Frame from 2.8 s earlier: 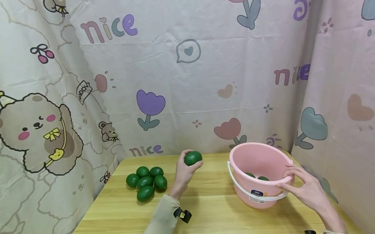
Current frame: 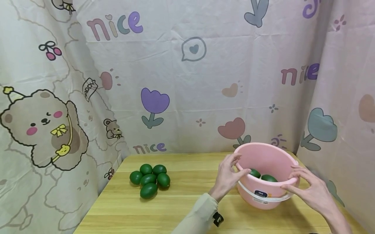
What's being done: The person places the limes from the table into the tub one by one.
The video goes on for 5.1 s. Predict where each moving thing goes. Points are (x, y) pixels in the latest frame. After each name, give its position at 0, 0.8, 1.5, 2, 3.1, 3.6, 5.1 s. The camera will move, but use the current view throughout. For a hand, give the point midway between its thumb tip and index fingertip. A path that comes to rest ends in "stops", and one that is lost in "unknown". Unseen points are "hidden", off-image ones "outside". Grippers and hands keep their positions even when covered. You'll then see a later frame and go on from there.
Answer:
left hand: (245, 164) (230, 165) (203, 168) (186, 170) (158, 179) (147, 181) (146, 192)

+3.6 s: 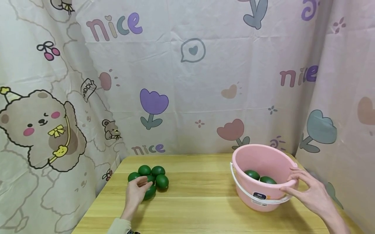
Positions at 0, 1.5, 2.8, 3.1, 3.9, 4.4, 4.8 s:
green lime: (149, 192) (148, 192) (157, 185) (162, 181) (182, 175) (196, 169) (205, 166)
left hand: (145, 182) (144, 193) (155, 186) (161, 181) (184, 176) (198, 169) (208, 167)

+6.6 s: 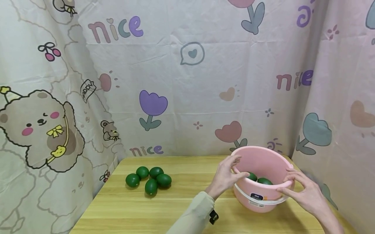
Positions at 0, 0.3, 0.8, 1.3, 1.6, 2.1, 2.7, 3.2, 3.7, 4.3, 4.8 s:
green lime: (251, 169) (259, 172) stops
left hand: (244, 166) (244, 167) (239, 168) (227, 167) (220, 167) (205, 166) (183, 167) (158, 167) (140, 168) (126, 172) (127, 180)

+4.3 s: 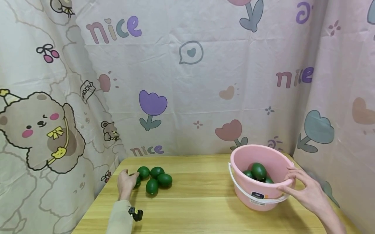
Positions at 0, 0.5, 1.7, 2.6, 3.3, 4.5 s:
green lime: (135, 181) (134, 181) (129, 182) (132, 176) (146, 168) (186, 164)
left hand: (126, 172) (127, 180) (125, 181) (128, 173) (145, 167) (188, 165)

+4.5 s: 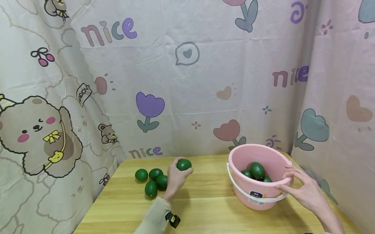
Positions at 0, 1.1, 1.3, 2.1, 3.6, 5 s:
green lime: (184, 165) (216, 165) (222, 164) (235, 158) hidden hidden
left hand: (186, 165) (216, 165) (223, 163) (236, 158) (236, 156) (199, 165)

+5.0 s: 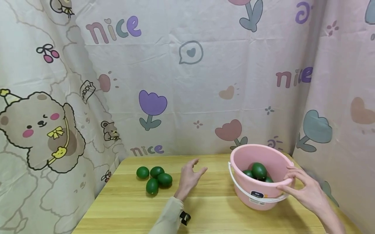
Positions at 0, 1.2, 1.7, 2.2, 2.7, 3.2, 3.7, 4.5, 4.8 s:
green lime: (143, 172) (143, 172) (143, 172) (142, 173) (143, 172) (143, 173) (137, 170) (144, 164) (152, 162)
left hand: (200, 165) (151, 159) (137, 165) (135, 171) (137, 171) (139, 172) (134, 170) (142, 164) (151, 161)

